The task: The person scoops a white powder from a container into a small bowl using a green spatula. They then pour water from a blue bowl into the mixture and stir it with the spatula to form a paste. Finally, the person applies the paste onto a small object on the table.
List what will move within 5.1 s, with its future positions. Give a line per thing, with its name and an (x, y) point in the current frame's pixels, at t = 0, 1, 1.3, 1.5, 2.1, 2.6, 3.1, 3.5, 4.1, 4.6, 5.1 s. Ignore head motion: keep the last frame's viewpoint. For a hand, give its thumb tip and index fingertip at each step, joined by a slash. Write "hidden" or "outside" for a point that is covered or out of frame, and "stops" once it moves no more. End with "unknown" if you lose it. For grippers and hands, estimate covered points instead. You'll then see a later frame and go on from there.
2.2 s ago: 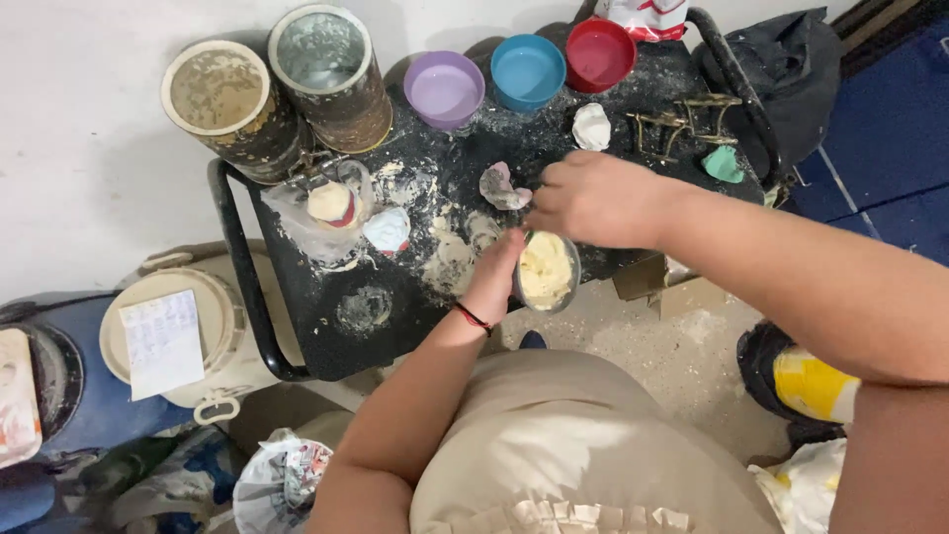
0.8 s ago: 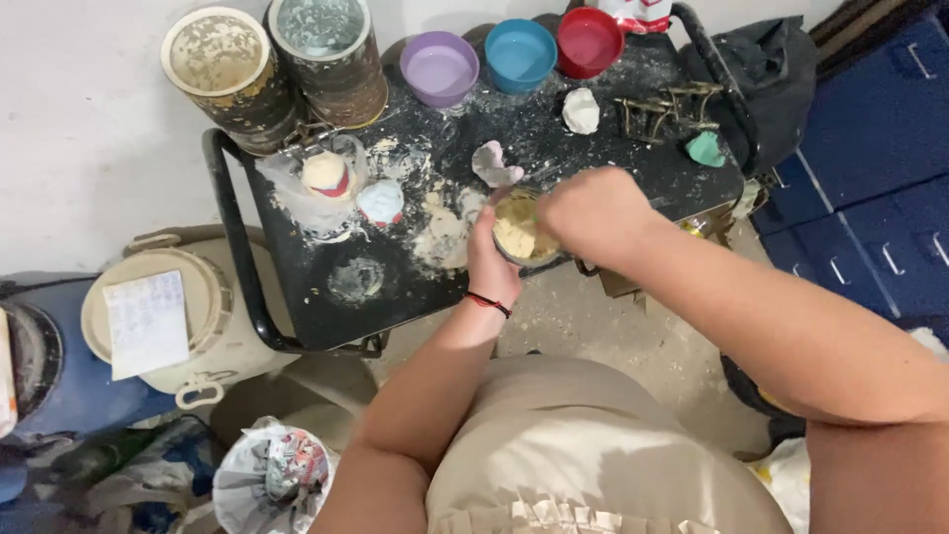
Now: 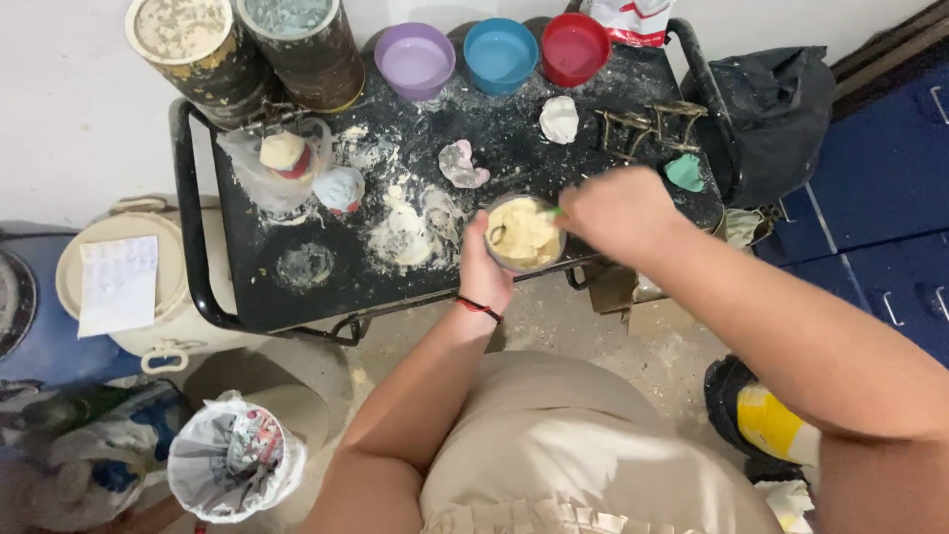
gray bowl of yellow paste: (523, 233) (486, 211) (486, 212) (490, 219) (510, 225) (528, 212) (539, 211) (529, 206) (531, 206) (545, 213) (534, 212)
green spatula: (555, 214) (506, 201) (502, 200) (480, 199) (506, 217) (551, 227) (569, 184) (560, 219) (564, 216) (589, 206) (609, 220)
left hand: (481, 206)/(507, 204) (448, 175)/(484, 183) (448, 174)/(480, 181) (456, 180)/(487, 191) (475, 187)/(504, 194) (491, 180)/(515, 184) (501, 178)/(531, 183) (496, 176)/(518, 179) (496, 174)/(517, 180) (508, 172)/(538, 186) (499, 169)/(526, 179)
right hand: (569, 218)/(584, 220) (519, 222)/(538, 231) (528, 221)/(540, 228) (499, 191)/(507, 201) (530, 218)/(539, 223) (576, 233)/(587, 237) (581, 194)/(604, 189) (584, 225)/(593, 232) (587, 227)/(600, 235) (606, 219)/(600, 203) (644, 242)/(641, 219)

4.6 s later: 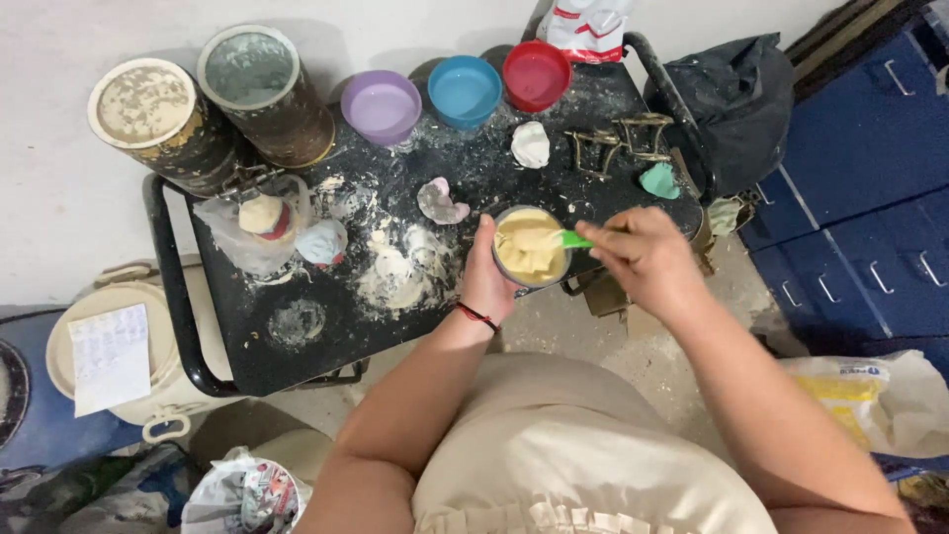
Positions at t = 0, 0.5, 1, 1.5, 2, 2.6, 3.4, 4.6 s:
green spatula: (574, 239) (595, 248) (598, 265) (555, 228) (565, 232) (541, 262) (548, 260) (576, 254)
left hand: (490, 212)/(521, 219) (480, 210)/(508, 214) (472, 214)/(498, 215) (526, 236)/(532, 213) (501, 223)/(500, 217) (493, 220)/(506, 207) (480, 217)/(500, 215) (495, 217)/(521, 218)
right hand: (592, 250)/(584, 236) (632, 266)/(625, 244) (631, 273)/(620, 279) (593, 214)/(581, 210) (588, 250)/(594, 249) (569, 262)/(581, 275) (569, 262)/(588, 268) (608, 262)/(587, 251)

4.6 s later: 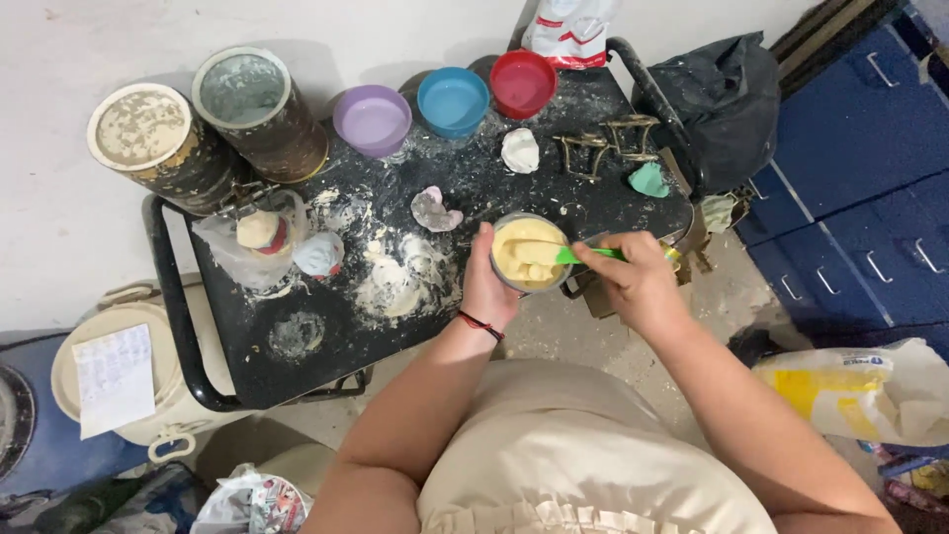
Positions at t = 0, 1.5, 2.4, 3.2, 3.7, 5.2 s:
green spatula: (568, 255) (628, 229) (630, 245) (581, 270) (582, 261) (615, 255)
white dental impression mold: (519, 150) (519, 150) (536, 160) (505, 254) (496, 251) (528, 258)
left hand: (487, 222)/(513, 222) (509, 210)/(500, 172) (531, 192)/(527, 125) (526, 272)/(491, 243) (525, 275)/(473, 226) (546, 288)/(503, 231)
right hand: (600, 261)/(578, 251) (637, 238)/(606, 248) (648, 282)/(651, 272) (584, 276)/(579, 261) (629, 261)/(607, 261) (636, 268)/(631, 251)

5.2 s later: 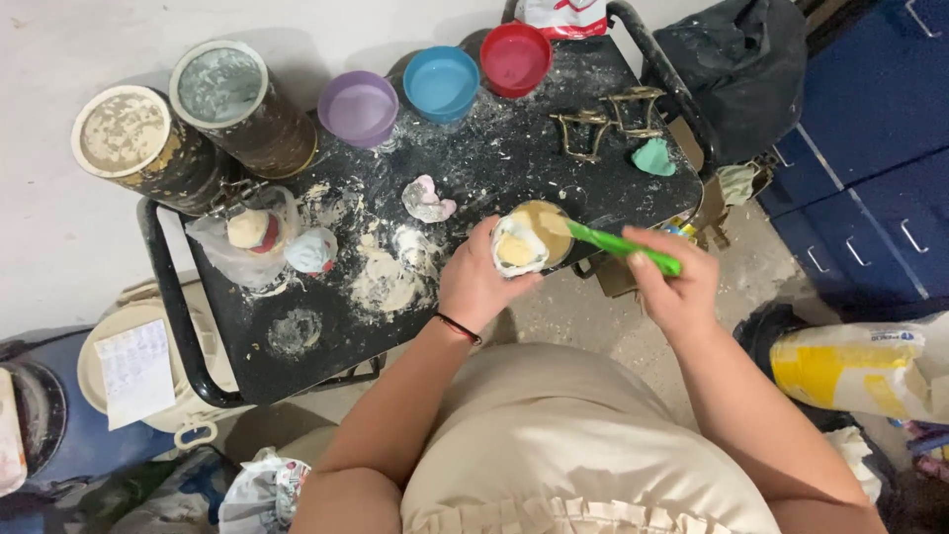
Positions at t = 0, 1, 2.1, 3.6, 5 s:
green spatula: (608, 242) (578, 232) stops
white dental impression mold: (517, 248) (529, 263) (520, 251) stops
left hand: (537, 278)/(492, 220) (546, 291)/(506, 235) (541, 276)/(501, 227) stops
right hand: (630, 255)/(625, 237) (590, 222)/(590, 225) stops

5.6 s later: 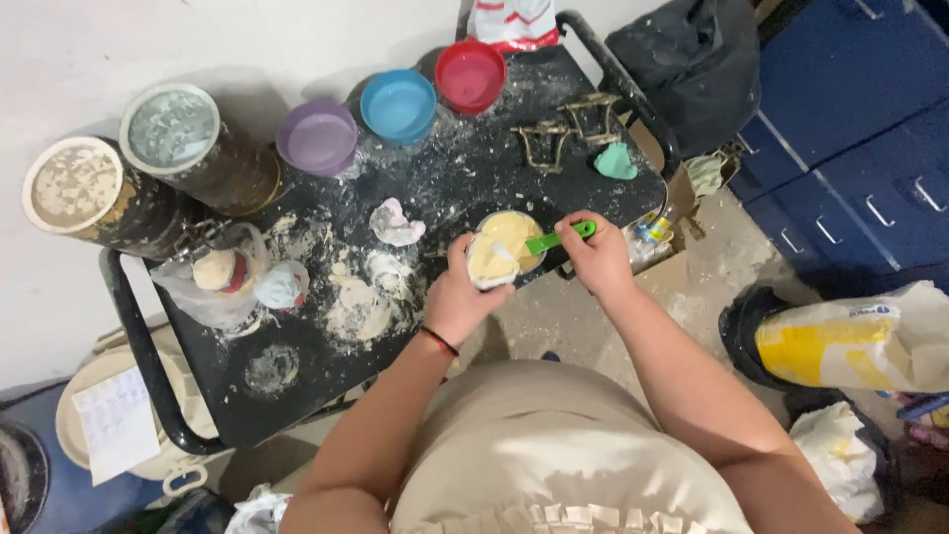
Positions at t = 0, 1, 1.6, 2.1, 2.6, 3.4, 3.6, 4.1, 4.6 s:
green spatula: (550, 240) (551, 240) (550, 240) (554, 221) (558, 211) (542, 253) (549, 256) (562, 232) (557, 248)
white dental impression mold: (491, 260) (491, 261) (491, 260) (489, 242) (492, 226) (468, 248) (465, 247) (474, 248) (489, 237)
left hand: (515, 285)/(471, 237) (513, 286)/(472, 238) (511, 286)/(471, 237) (501, 278)/(483, 205) (493, 266)/(500, 189) (489, 265)/(454, 233) (486, 264)/(453, 232) (499, 280)/(449, 221) (518, 269)/(466, 211)
right hand: (562, 229)/(561, 231) (563, 229)/(562, 230) (562, 229)/(561, 231) (564, 220)/(566, 211) (566, 213)/(566, 200) (550, 260)/(546, 247) (565, 249)/(560, 243) (593, 226)/(581, 222) (563, 264)/(561, 246)

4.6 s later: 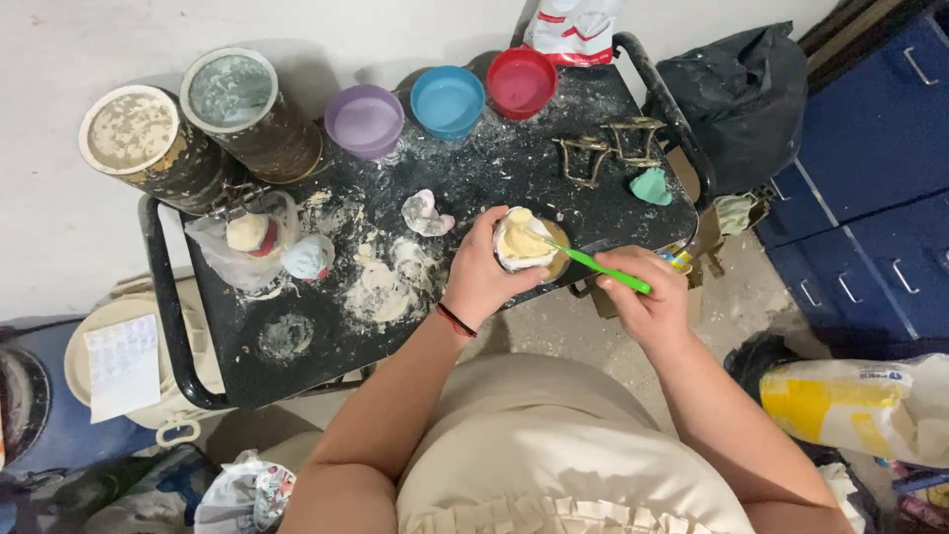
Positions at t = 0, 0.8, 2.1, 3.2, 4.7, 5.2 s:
green spatula: (589, 261) (583, 258) (563, 273) (579, 277) (596, 275) (601, 248)
white dental impression mold: (522, 240) (522, 242) (492, 248) (514, 246) (515, 248) (489, 240)
left hand: (547, 276)/(503, 211) (544, 275)/(504, 208) (515, 262)/(479, 233) (538, 280)/(490, 214) (534, 284)/(486, 217) (517, 271)/(462, 214)
right hand: (592, 277)/(593, 259) (602, 271)/(596, 256) (566, 279)/(559, 265) (585, 302)/(588, 280) (610, 292)/(604, 274) (618, 260)/(611, 245)

